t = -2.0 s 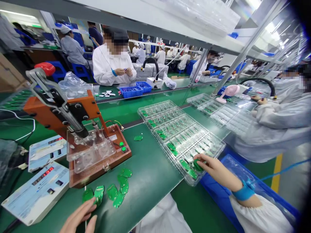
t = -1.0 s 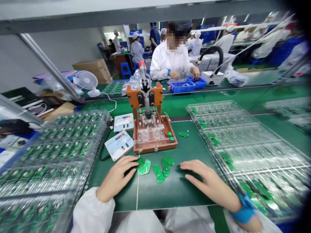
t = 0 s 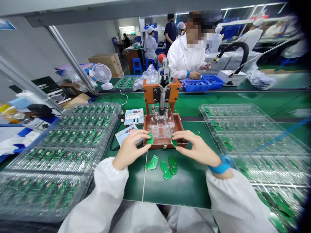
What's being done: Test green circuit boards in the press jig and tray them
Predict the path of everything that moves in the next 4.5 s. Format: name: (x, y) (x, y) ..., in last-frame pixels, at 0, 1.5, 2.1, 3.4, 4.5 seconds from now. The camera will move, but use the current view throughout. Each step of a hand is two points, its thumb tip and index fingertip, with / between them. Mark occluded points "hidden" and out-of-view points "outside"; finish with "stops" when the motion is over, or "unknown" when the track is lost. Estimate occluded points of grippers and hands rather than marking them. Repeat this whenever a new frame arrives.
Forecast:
red-handled press lever: (161, 58) (161, 58) (155, 82) (164, 96) (165, 97)
green circuit board: (150, 139) (154, 131) stops
green circuit board: (174, 141) (161, 129) (161, 129) hidden hidden
left hand: (149, 145)/(150, 140) (166, 156)/(171, 154) (168, 158)/(171, 157) (137, 143)/(136, 121) (132, 144)/(134, 121)
right hand: (177, 148)/(173, 140) (180, 70)/(179, 63) (165, 84)/(151, 60) (162, 118)/(156, 104) (162, 119)/(156, 105)

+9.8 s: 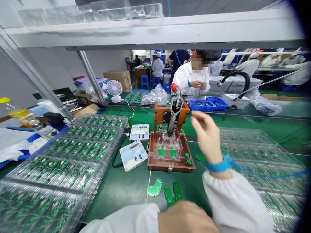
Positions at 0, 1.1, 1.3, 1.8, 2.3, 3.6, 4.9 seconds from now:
green circuit board: (161, 153) (201, 211) (284, 213) (259, 203) stops
green circuit board: (173, 153) (208, 210) (290, 211) (277, 206) (277, 208) (277, 208) hidden
green circuit board: (152, 190) hidden hidden hidden (156, 187) (162, 153) (161, 151)
green circuit board: (177, 188) (177, 188) (177, 188) (177, 188) (177, 188) (174, 153) (171, 152)
left hand: outside (169, 206)/(174, 192) (157, 191)/(159, 179) (159, 194)/(164, 190) (153, 192)/(158, 190) (161, 155)/(165, 153) (151, 151)/(154, 153)
right hand: (192, 118)/(191, 113) (204, 204)/(199, 201) (283, 206)/(276, 200) (271, 195)/(271, 195) (188, 205)/(183, 197) (173, 155)/(171, 151) (171, 62)/(166, 79)

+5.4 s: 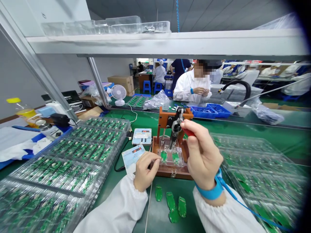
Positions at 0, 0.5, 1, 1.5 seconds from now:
red-handled press lever: (188, 129) (181, 129) stops
left hand: (157, 159)/(160, 161) (148, 148)/(152, 143) (144, 164)/(146, 140) (139, 164)/(142, 139)
right hand: (186, 138)/(182, 125) (177, 148)/(179, 137) stops

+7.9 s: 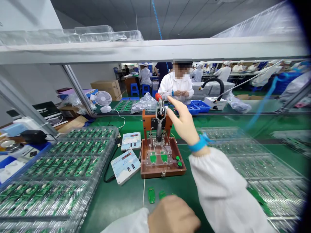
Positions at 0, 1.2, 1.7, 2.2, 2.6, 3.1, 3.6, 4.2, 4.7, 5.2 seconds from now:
red-handled press lever: (158, 97) (158, 97) (158, 97) (158, 97) (158, 97) (158, 97) (158, 97) (158, 97) (158, 97) (160, 111)
green circuit board: (153, 158) (172, 213) (243, 168) (224, 167) (224, 167) (224, 167) (224, 167) (224, 167) hidden hidden
green circuit board: (164, 157) (179, 213) (247, 167) (234, 167) (231, 167) (231, 167) (231, 167) (231, 167) hidden hidden
green circuit board: (151, 195) (151, 195) (151, 195) (151, 195) (151, 195) (152, 194) (153, 159) stops
green circuit board: hidden (176, 200) (176, 200) (176, 200) (176, 200) (175, 202) (167, 159) (164, 158) stops
right hand: (169, 109)/(166, 101) (175, 210)/(174, 206) (243, 161)/(243, 162) (229, 159)/(228, 159) (211, 198)/(206, 189) (176, 214)/(173, 203) (167, 163)/(165, 157) (164, 162)/(162, 157) (172, 101)/(170, 96) (166, 103)/(155, 91)

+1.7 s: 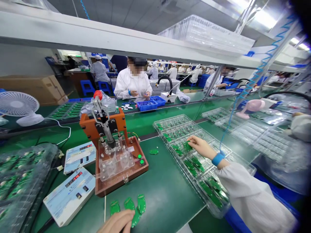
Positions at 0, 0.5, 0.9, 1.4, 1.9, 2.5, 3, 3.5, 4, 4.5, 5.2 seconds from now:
red-handled press lever: (98, 95) (98, 95) (98, 95) (98, 95) (98, 95) (98, 95) (98, 95) (62, 119) (93, 139) (98, 140) (101, 138)
green circuit board: (188, 147) (177, 151) (177, 151) (177, 151) (177, 151) (177, 151) hidden hidden hidden hidden hidden
green circuit board: (190, 145) (183, 147) (179, 150) (179, 150) (179, 150) (179, 150) hidden hidden hidden hidden hidden
green circuit board: (115, 208) (115, 208) (115, 208) (115, 211) (111, 170) stops
green circuit board: (141, 203) (141, 203) (141, 203) (141, 205) (126, 164) (123, 165) (120, 164) stops
right hand: (188, 141)/(188, 142) (180, 143)/(180, 142) (168, 183)/(165, 177) (143, 216)/(140, 206) (127, 168)/(125, 162) (124, 169)/(121, 164) (116, 100)/(114, 94) (82, 105)/(56, 88) (108, 155)/(87, 151) (113, 151)/(92, 151) (112, 153)/(94, 148)

